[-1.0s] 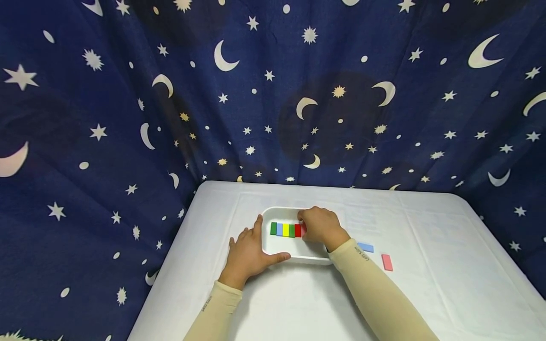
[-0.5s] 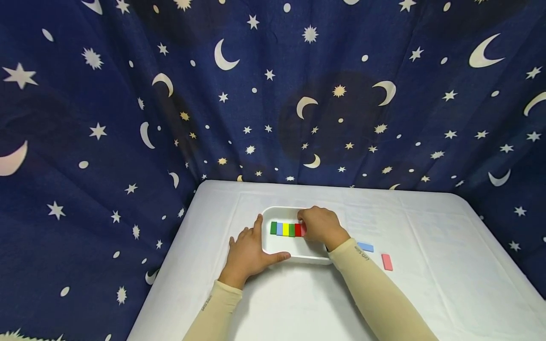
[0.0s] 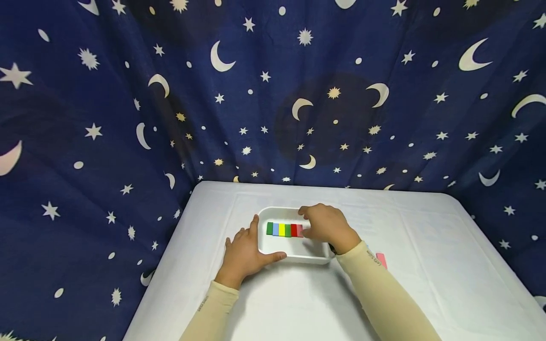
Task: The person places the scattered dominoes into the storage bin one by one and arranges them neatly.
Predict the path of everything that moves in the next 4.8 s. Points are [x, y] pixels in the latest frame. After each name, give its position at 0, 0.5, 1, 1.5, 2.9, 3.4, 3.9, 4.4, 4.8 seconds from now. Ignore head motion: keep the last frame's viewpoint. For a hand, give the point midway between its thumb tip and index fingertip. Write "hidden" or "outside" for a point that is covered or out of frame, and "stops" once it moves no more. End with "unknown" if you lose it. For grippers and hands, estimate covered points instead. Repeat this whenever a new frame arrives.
right hand: [311, 225] [344, 234] [384, 260] [389, 265] stops

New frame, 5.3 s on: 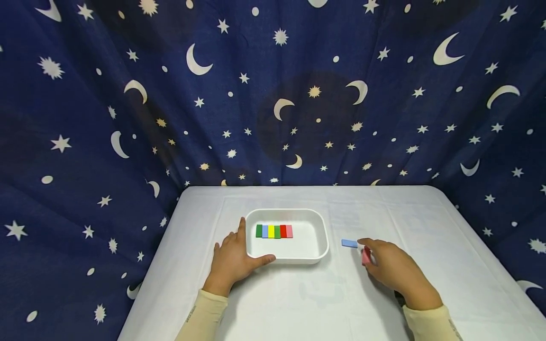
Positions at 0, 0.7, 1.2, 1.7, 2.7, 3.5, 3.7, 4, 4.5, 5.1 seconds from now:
pink domino: [366, 256] [332, 228] [305, 214] [285, 214] [291, 228] stops
right hand: [371, 252] [341, 227] [312, 213] [293, 215] [298, 224] [301, 229] [299, 229] [299, 228] [298, 228] [305, 224]

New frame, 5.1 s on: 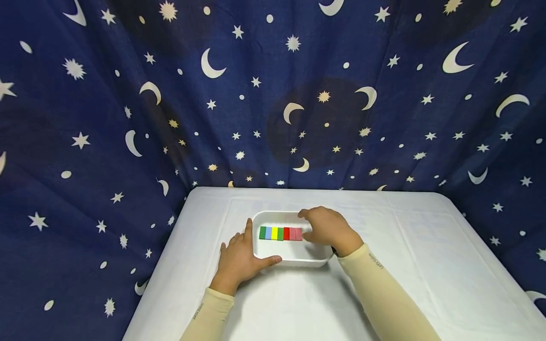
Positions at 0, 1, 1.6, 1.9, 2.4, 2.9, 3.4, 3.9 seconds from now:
right hand: [311, 227] [343, 246] [355, 251] [356, 256] [356, 259] [359, 264] [370, 250] [370, 251]

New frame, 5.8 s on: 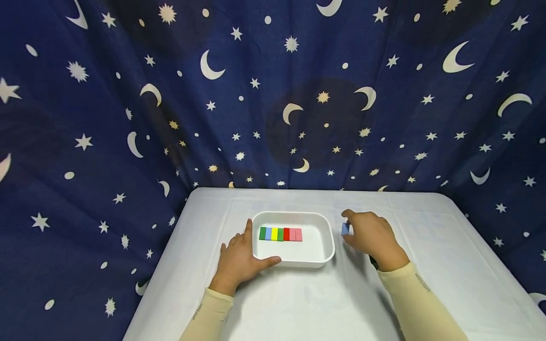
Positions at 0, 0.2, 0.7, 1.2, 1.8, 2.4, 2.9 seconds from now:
light blue domino: [346, 228] [334, 221] [296, 217] [285, 227] [300, 229] stops
right hand: [354, 225] [342, 218] [305, 216] [293, 227] [309, 228] stops

